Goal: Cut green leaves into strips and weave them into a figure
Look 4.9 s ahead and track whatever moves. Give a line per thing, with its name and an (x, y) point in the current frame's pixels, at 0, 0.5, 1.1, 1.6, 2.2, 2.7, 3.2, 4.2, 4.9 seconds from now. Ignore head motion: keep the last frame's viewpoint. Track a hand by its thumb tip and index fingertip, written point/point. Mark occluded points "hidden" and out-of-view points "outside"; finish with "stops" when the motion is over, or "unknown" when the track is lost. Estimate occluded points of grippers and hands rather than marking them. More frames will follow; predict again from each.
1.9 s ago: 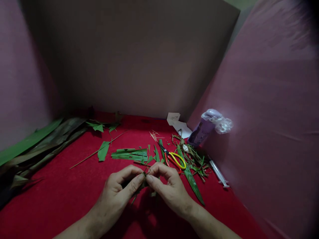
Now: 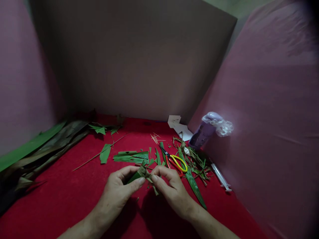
woven green leaf figure: (141, 173) (141, 173) (141, 173) (142, 177) (142, 176) (143, 175) (144, 176) (146, 176) (147, 182)
left hand: (146, 179)/(146, 174) (147, 179)/(146, 179) (146, 177)/(145, 177) (149, 182)/(150, 184) (148, 179)/(145, 187) (147, 179)/(148, 180) (146, 172)/(145, 184) (149, 177)/(150, 178) (154, 184)/(154, 187)
right hand: (152, 176)/(154, 187) (153, 177)/(154, 187) (155, 179)/(156, 187) (150, 177)/(152, 182) (151, 177)/(154, 183) (154, 176)/(156, 182) (149, 176)/(150, 181) (150, 179)/(155, 182) (152, 182)/(156, 185)

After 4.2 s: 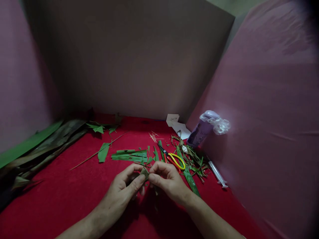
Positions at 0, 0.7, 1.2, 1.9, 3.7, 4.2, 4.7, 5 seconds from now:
woven green leaf figure: (144, 174) (145, 179) (144, 176) (145, 198) (148, 205) (143, 193) (137, 192) (136, 190)
left hand: (147, 175)/(148, 176) (151, 181)/(152, 185) (147, 176)/(146, 178) (129, 199)/(139, 204) unknown
right hand: (148, 176)/(153, 180) (150, 180)/(153, 182) (148, 176)/(154, 181) (162, 193)/(153, 194) (160, 211)/(154, 206) (156, 194)/(154, 204) (154, 192)/(154, 203) (153, 193)/(154, 200)

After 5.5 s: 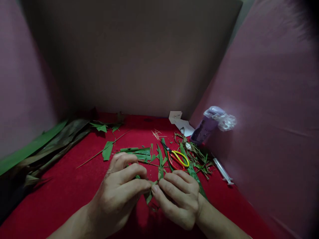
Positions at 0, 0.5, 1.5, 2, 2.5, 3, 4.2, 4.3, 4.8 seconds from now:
woven green leaf figure: (149, 194) (142, 187) (148, 175) (146, 172) (145, 172) (146, 172) (142, 168) stops
left hand: (142, 183)/(153, 191) (103, 142)/(105, 142) (154, 181)/(155, 181) (152, 173)/(148, 178) (151, 172)/(150, 175) (152, 173)/(150, 180) (147, 170)/(146, 174) (147, 170)/(146, 173) (150, 172)/(147, 174)
right hand: (156, 191)/(155, 191) (156, 192)/(156, 194) (153, 174)/(156, 180) (154, 171)/(157, 180) (154, 171)/(157, 182) (154, 170)/(158, 180) (152, 181)/(148, 183) (149, 184)/(144, 184) (158, 186)/(152, 179)

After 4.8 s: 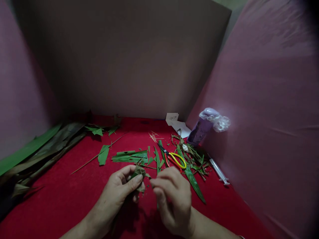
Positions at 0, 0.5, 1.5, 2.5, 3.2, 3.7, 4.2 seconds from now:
woven green leaf figure: (139, 174) (142, 178) (148, 202) (147, 195) (147, 190) (148, 187) (147, 187)
left hand: (146, 175)/(144, 178) (141, 183)/(145, 181) (142, 198)/(146, 204) (145, 200)/(155, 201) (136, 193)/(146, 194) (140, 193)/(148, 189) (143, 193)/(149, 189)
right hand: (155, 190)/(149, 183) (153, 189)/(155, 188) (156, 194)/(153, 194) (163, 180)/(157, 183) (172, 179)/(162, 167) (152, 183)/(154, 185) (151, 180)/(155, 186)

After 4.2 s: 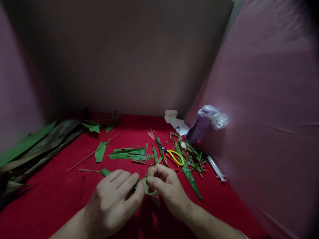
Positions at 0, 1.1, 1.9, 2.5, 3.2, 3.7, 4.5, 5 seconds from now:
woven green leaf figure: (143, 185) (142, 185) (138, 186) (129, 175) (132, 179) (130, 178) (134, 194) (136, 196)
left hand: (138, 191)/(145, 186) (141, 193)/(147, 187) (135, 196)/(147, 184) (129, 181)/(139, 173) (133, 188)/(142, 176) (131, 183)/(139, 173) (132, 209)/(145, 193) (131, 214)/(146, 196)
right hand: (147, 177)/(151, 183) (146, 177)/(152, 180) (160, 198)/(148, 201) (155, 183)/(150, 177) (149, 188)/(146, 189) (147, 195)/(153, 199) (162, 179)/outside (154, 200)/(144, 235)

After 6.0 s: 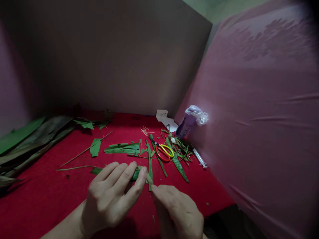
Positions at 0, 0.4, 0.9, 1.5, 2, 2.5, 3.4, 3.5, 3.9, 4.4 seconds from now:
left hand: (134, 182)/(146, 172) (136, 180)/(146, 171) (137, 183)/(147, 172) (135, 186)/(147, 174) (137, 192)/(148, 176) (135, 184)/(147, 171) (134, 178)/(145, 168) (133, 177)/(145, 168) (132, 177)/(146, 168) (131, 175)/(144, 166)
right hand: (161, 201)/(152, 192) (161, 194)/(153, 193) (153, 188)/(161, 193) (156, 190)/(153, 200) (158, 212)/(157, 205) (153, 208)/(151, 200) (152, 200)/(157, 205) (151, 202)/(158, 203) (146, 208)/(154, 199) (157, 196)/(154, 195)

